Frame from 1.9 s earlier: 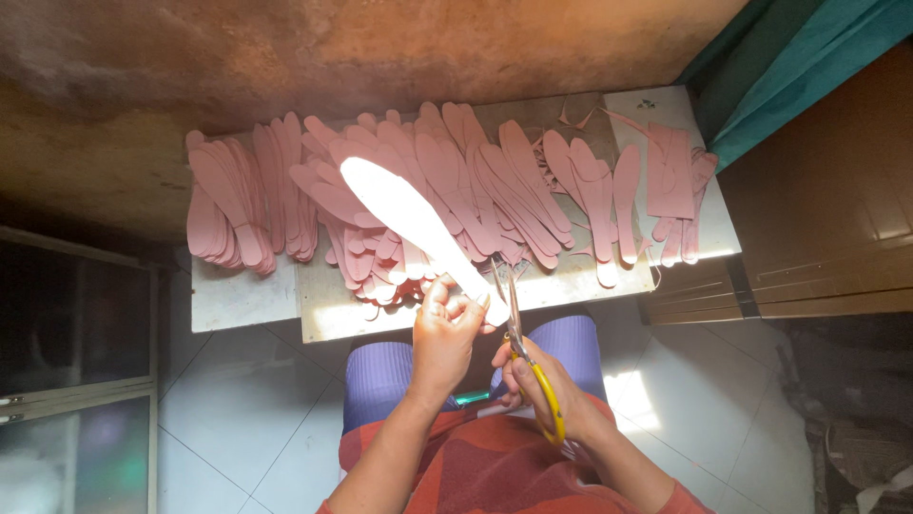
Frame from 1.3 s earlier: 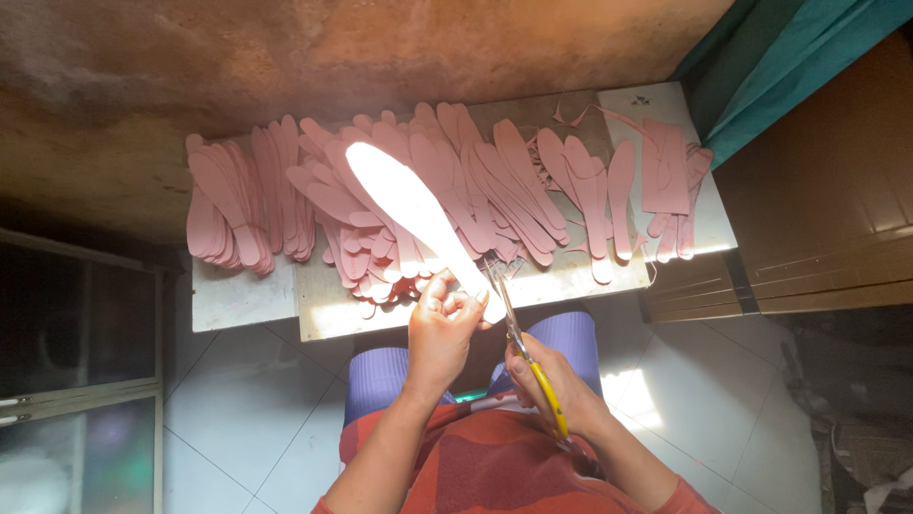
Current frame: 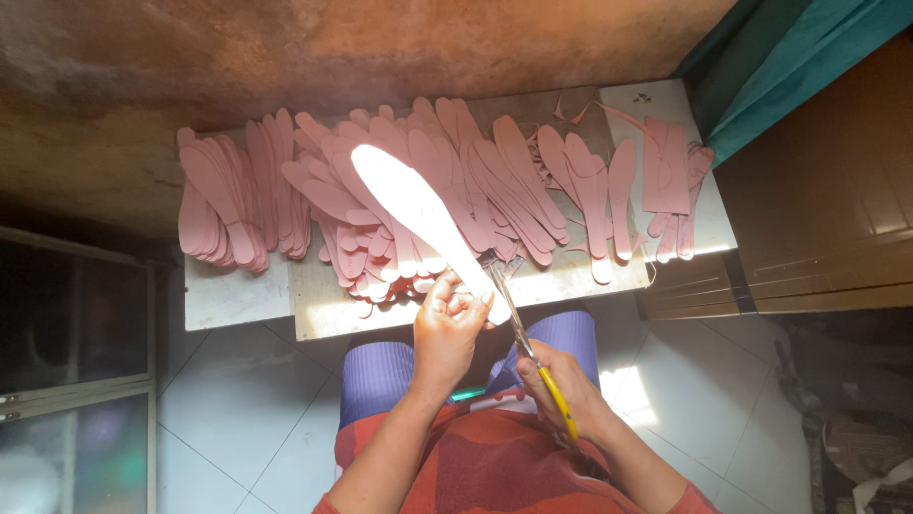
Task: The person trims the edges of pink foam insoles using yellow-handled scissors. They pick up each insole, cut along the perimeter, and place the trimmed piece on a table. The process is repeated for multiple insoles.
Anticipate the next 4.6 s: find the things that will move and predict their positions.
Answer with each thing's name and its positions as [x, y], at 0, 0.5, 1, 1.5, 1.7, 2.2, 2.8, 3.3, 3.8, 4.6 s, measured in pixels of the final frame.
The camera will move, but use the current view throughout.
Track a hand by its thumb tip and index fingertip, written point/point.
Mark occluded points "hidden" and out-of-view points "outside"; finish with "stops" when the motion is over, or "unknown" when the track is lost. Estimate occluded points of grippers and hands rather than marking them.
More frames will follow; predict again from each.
yellow-handled scissors: [526, 348] [521, 349] [523, 350] [525, 350] [526, 350] [528, 351] [550, 326] [547, 323] [533, 338] [533, 359]
pink foam insole: [428, 226] [450, 227] [458, 229] [458, 230] [459, 231] [462, 232] [476, 250] [522, 278] [492, 324] [498, 328]
left hand: [487, 297]/[477, 276] [488, 300]/[487, 288] [494, 303]/[477, 275] [498, 303]/[481, 275] [499, 303]/[482, 275] [500, 303]/[483, 274] [507, 318]/[494, 293] [506, 351]/[513, 324] [476, 305]/[468, 275] [484, 307]/[473, 280]
right hand: [518, 359]/[520, 374] [518, 363]/[508, 372] [519, 360]/[522, 382] [521, 365]/[523, 382] [521, 359]/[522, 383] [522, 357]/[521, 381] [530, 333]/[529, 352] [522, 343]/[529, 331] [518, 354]/[505, 348] [516, 377]/[493, 347]

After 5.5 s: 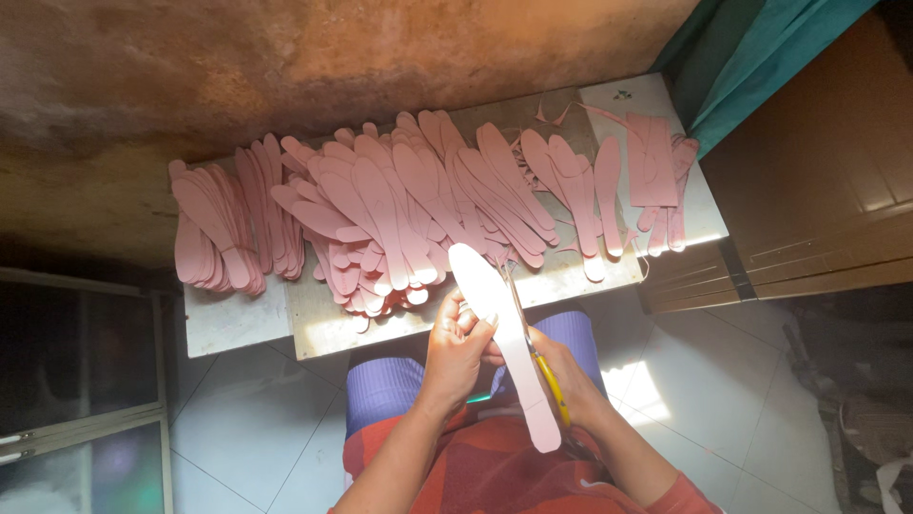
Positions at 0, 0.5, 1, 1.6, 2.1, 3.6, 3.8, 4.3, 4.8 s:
yellow-handled scissors: [532, 348] [543, 321] [600, 280] [551, 221] [522, 349] hidden [504, 326] [504, 325] [502, 308]
pink foam insole: [508, 337] [475, 303] [459, 299] [477, 359] [505, 361] [517, 388] [529, 396] [527, 399] [536, 398]
left hand: [492, 317]/[483, 290] [461, 294]/[442, 271] [435, 309]/[430, 299] [479, 309]/[490, 301] [479, 309]/[471, 288] [467, 306]/[456, 285] [477, 316]/[466, 294] [481, 316]/[470, 297] [487, 317]/[478, 296]
right hand: [514, 356]/[502, 330] [534, 322]/[516, 362] [549, 292]/[571, 284] [519, 239]/[523, 242] [500, 363]/[474, 351] [508, 394]/[499, 386] [504, 395]/[487, 348] [506, 389]/[487, 351] [501, 378]/[486, 343]

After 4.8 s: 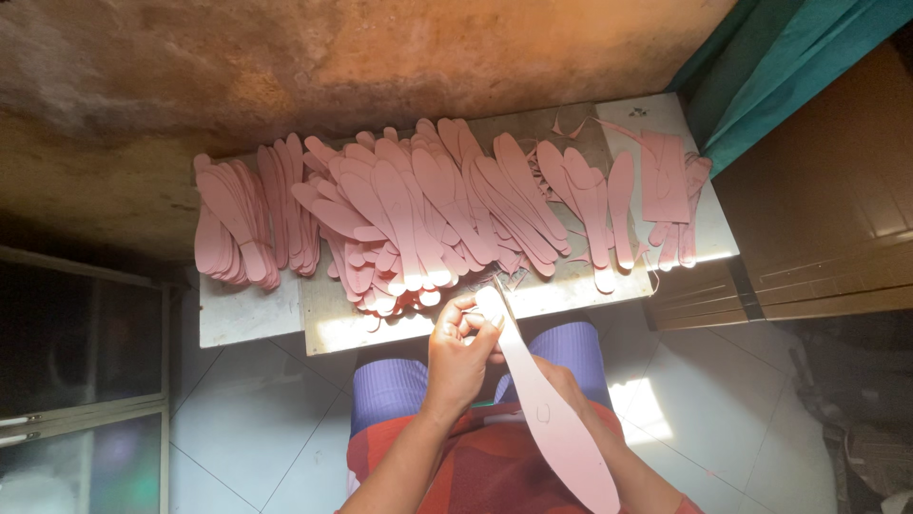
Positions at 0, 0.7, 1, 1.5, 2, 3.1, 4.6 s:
yellow-handled scissors: [511, 314] [519, 346] [517, 344] [521, 342] [526, 349] [535, 358] [538, 343]
pink foam insole: [542, 405] [466, 402] [457, 406] [452, 409] [440, 413] [433, 418] [395, 339]
left hand: [497, 322]/[488, 301] [486, 300]/[492, 294] [487, 304]/[491, 302] [491, 306]/[493, 305] [496, 314]/[495, 315] [501, 330]/[503, 332] [493, 311]/[495, 295]
right hand: [508, 383]/[494, 348] [512, 359]/[495, 357] [513, 354]/[502, 360] [512, 351]/[513, 367] [522, 360]/[527, 377] [528, 371]/[539, 382] [532, 356]/[519, 358]

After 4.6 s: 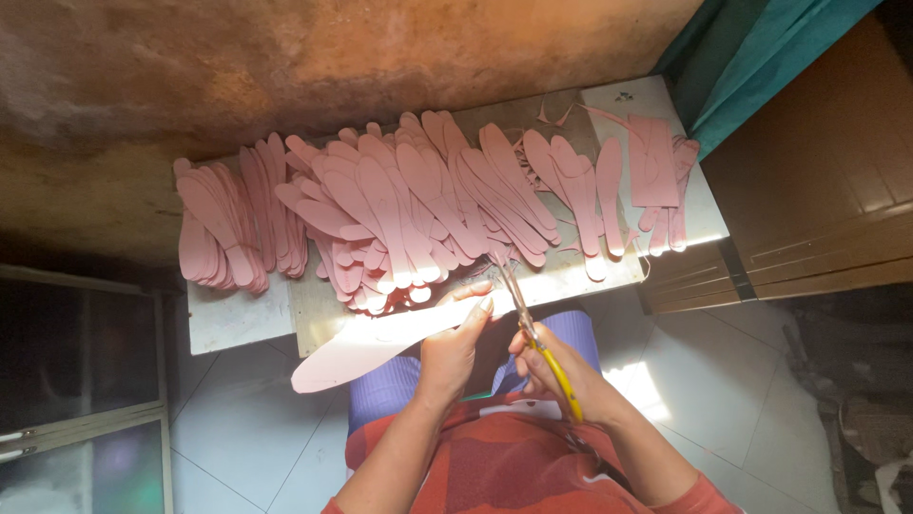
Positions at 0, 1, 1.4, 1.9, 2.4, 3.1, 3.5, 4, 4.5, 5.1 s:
yellow-handled scissors: [532, 334] [527, 345] [528, 344] [528, 342] [569, 304] [545, 335] [520, 350] [525, 351] [528, 342] [540, 330]
pink foam insole: [388, 337] [387, 336] [389, 335] [390, 319] [421, 313] [449, 304] [487, 350] [495, 355] [478, 345] [380, 239]
left hand: [485, 305]/[487, 288] [479, 310]/[480, 296] [480, 309]/[480, 296] [483, 311]/[485, 296] [511, 323]/[518, 313] [426, 267]/[429, 258] [478, 313]/[485, 297] [481, 314]/[487, 295] [476, 312]/[479, 301] [342, 198]/[286, 163]
right hand: [526, 348]/[514, 350] [522, 358]/[524, 373] [522, 355]/[528, 376] [523, 351]/[528, 372] [520, 335]/[544, 321] [535, 350]/[528, 352] [516, 365]/[484, 346] [513, 358]/[483, 350] [507, 355]/[533, 369] [516, 338]/[536, 323]

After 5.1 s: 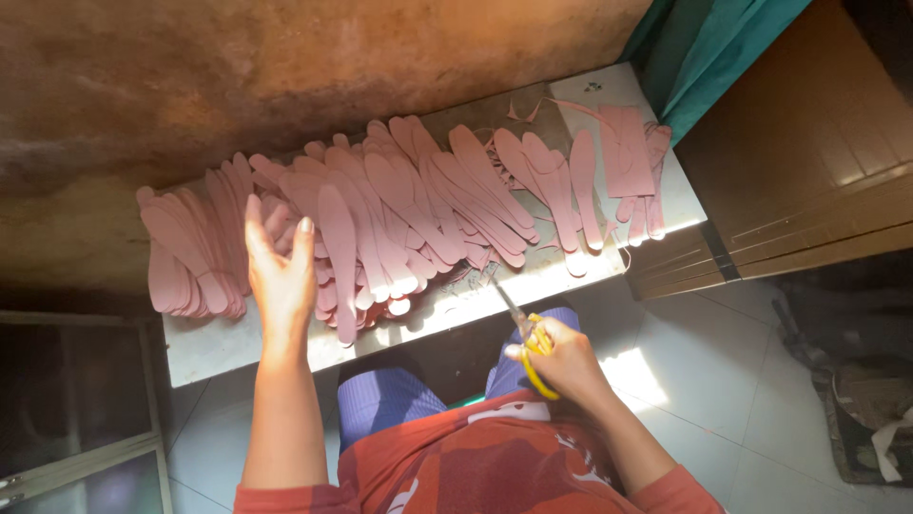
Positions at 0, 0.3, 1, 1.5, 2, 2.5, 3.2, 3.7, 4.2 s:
yellow-handled scissors: [526, 331] [566, 268] [541, 242] [580, 304] [541, 287] [490, 333] [500, 342] [503, 341] [508, 339]
pink foam insole: hidden [484, 220] [486, 219] [492, 306] [453, 366] [443, 387] [441, 411] [443, 413] [432, 410]
left hand: [312, 215]/[251, 185] [385, 325]/[348, 294] [463, 359]/[462, 336] [483, 340]/[480, 308] [440, 299]/[427, 277] [448, 311]/[446, 282] [463, 335]/[468, 301] stops
right hand: [503, 341]/[522, 324] [529, 255]/[547, 254] [498, 230]/[514, 233] [556, 343]/[566, 324] [521, 295]/[514, 303] [480, 341]/[470, 344] [486, 348]/[475, 337] [492, 350]/[477, 332] [503, 346]/[504, 364]

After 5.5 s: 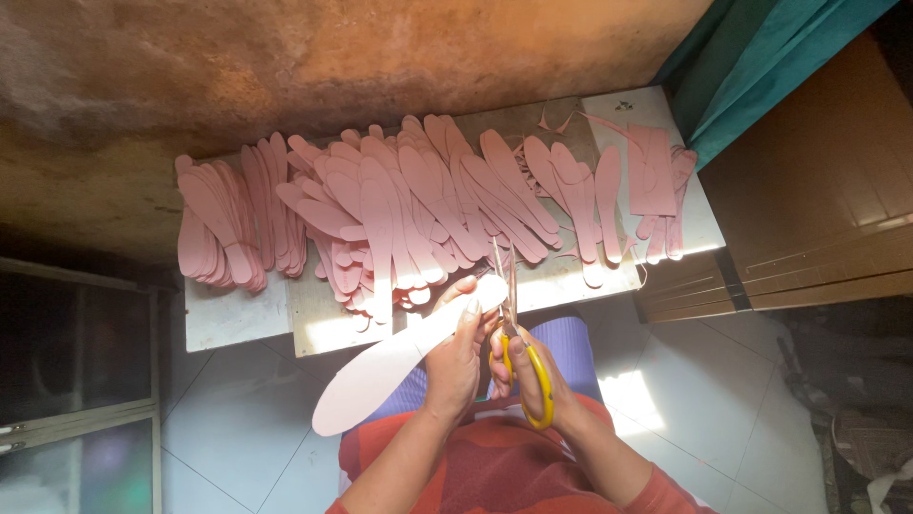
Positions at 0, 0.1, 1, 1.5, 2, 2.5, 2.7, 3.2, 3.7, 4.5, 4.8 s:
pink foam insole: [402, 354] [399, 351] [399, 345] [397, 319] [398, 324] [397, 326] [398, 327] [394, 313] [394, 310] [402, 273] [406, 270]
left hand: [470, 304]/[473, 282] [469, 305]/[470, 283] [476, 310]/[479, 288] [482, 300]/[483, 293] [497, 306]/[507, 327] [497, 311]/[508, 328] [498, 312]/[507, 332] [491, 310]/[499, 317] [493, 314]/[498, 320] [488, 310]/[470, 293] [489, 309]/[473, 291]
right hand: [517, 337]/[494, 357] [518, 339]/[496, 359] [530, 347]/[508, 367] [513, 346]/[499, 365] [517, 347]/[500, 353] [515, 356]/[498, 339] stops

